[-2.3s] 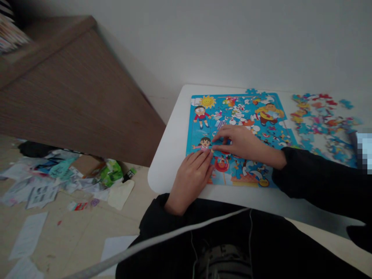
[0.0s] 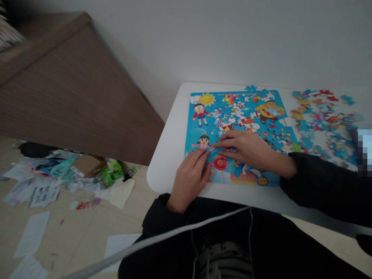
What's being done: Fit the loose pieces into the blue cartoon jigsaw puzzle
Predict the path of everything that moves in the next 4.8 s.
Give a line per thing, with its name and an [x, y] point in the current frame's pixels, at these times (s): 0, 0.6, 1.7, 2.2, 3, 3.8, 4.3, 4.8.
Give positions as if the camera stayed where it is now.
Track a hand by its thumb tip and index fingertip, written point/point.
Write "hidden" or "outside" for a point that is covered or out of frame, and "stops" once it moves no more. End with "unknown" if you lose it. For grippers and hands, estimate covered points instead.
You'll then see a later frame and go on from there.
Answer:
small blue patterned jigsaw piece: [212, 149] [217, 147] [214, 148] [213, 149] [251, 147] [248, 151] [274, 158] hidden
left hand: [210, 165]/[212, 153] [211, 165]/[211, 154] [211, 165]/[212, 153] [212, 166]/[213, 152] [215, 167]/[214, 151] [214, 167]/[216, 150] [216, 169]/[218, 153] [216, 169]/[219, 163]
right hand: [220, 152]/[213, 147] [221, 151]/[217, 143] [222, 152]/[216, 147] [221, 153]/[214, 147] [261, 153]/[251, 148] [255, 158]/[248, 151] [287, 164]/[276, 158] [368, 189]/outside

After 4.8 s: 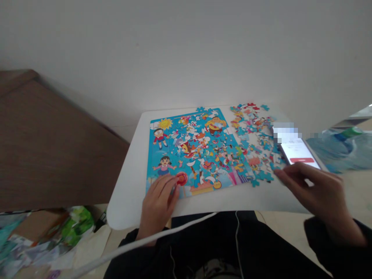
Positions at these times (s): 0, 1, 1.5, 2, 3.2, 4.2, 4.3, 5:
left hand: [177, 188]/[178, 181] [152, 191]/[150, 215] [153, 191]/[151, 214] [158, 189]/[152, 210] [157, 188]/[154, 167] [158, 182]/[157, 162] [158, 181]/[158, 162] [161, 183]/[159, 164]
right hand: [275, 173]/[283, 180] [256, 173]/[273, 189] [238, 164]/[237, 152] [248, 178]/[243, 170] [286, 159]/[304, 138] [268, 130]/[261, 122] [264, 132]/[258, 123] [255, 135]/[246, 128]

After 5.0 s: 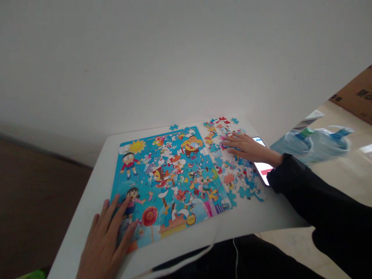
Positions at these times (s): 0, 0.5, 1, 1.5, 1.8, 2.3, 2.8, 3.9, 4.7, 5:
blue jigsaw piece: hidden hidden hidden hidden hidden hidden [229, 164] [219, 174] [198, 190] hidden
left hand: [130, 225]/[128, 200] [133, 224]/[130, 201] [136, 224]/[130, 201] [139, 226]/[134, 204] [158, 232]/[157, 210] [167, 233]/[168, 212] [166, 232]/[169, 215] [173, 226]/[177, 212] [182, 230]/[184, 211] [186, 234]/[186, 212]
right hand: [229, 150]/[221, 144] [228, 152]/[221, 147] [209, 180]/[196, 165] [211, 200]/[203, 187] [210, 196]/[207, 186] [216, 193]/[209, 184] [232, 170]/[230, 164] [222, 179]/[219, 172] [204, 205]/[197, 194] [203, 203]/[195, 193]

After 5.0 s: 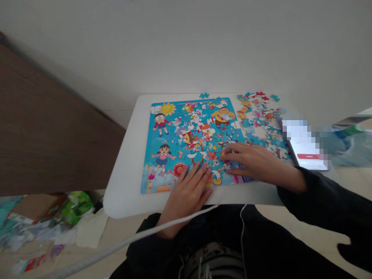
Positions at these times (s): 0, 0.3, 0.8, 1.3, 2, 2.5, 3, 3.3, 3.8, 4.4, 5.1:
blue, white and pink jigsaw piece: hidden [224, 157] [176, 156] [175, 159] [173, 164] [172, 164] [165, 167] [159, 172] [157, 174] stops
left hand: [212, 189]/[213, 172] [178, 189]/[181, 176] [169, 179]/[170, 167] [169, 178]/[171, 166] [164, 179]/[166, 169] [162, 180]/[165, 172] [152, 190]/[156, 185] [151, 191]/[154, 183] [149, 191]/[151, 182] [150, 188]/[147, 178] [149, 187]/[148, 178]
right hand: [229, 169]/[222, 160] [228, 169]/[228, 162] [174, 153]/[176, 152] [173, 155]/[175, 157] [172, 158]/[176, 159] [171, 158]/[177, 160] [164, 163]/[168, 163] [157, 166]/[161, 166] [156, 168]/[160, 168] [153, 169]/[155, 170] [159, 168]/[154, 167]

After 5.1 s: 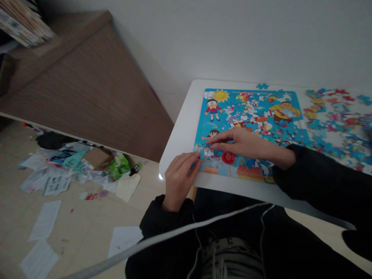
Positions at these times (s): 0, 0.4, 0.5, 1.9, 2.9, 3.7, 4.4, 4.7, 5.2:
light blue and pink jigsaw piece: hidden hidden hidden hidden hidden hidden [231, 152] [234, 154] [202, 149]
left hand: [200, 162]/[202, 154] [194, 163]/[196, 157] [197, 164]/[198, 157] [209, 158]/[212, 152] [201, 163]/[204, 155] [203, 163]/[204, 155] [208, 168]/[209, 162] [216, 171]/[218, 165] [205, 157]/[202, 149]
right hand: [213, 147]/[206, 146] [227, 167]/[220, 165] [231, 166]/[223, 163] [219, 157]/[216, 153] [210, 155]/[208, 153] [214, 158]/[211, 154] [237, 162]/[228, 152] [235, 156]/[236, 151] [203, 146]/[208, 147]

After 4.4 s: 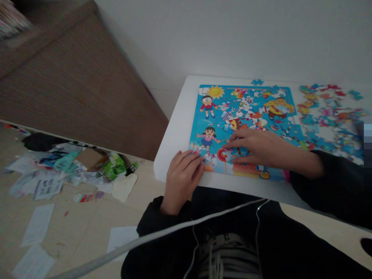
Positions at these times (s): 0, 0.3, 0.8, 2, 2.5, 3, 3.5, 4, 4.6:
light blue and pink jigsaw piece: [226, 149] [229, 151] [197, 147] [197, 149] [196, 148] [194, 149] stops
left hand: [203, 166]/[205, 160] [212, 169]/[214, 163] [200, 155]/[197, 147] [195, 155]/[196, 150] [194, 154]/[195, 149] [194, 166]/[193, 155] [196, 169]/[194, 157] [202, 174]/[201, 158] [197, 173]/[200, 161]
right hand: [232, 159]/[223, 150] [230, 153]/[232, 148] [198, 144]/[203, 145] [207, 147]/[204, 145] [207, 146]/[203, 143] [204, 153]/[202, 153] [215, 145]/[208, 144] [226, 160]/[221, 154] [222, 159]/[215, 152]

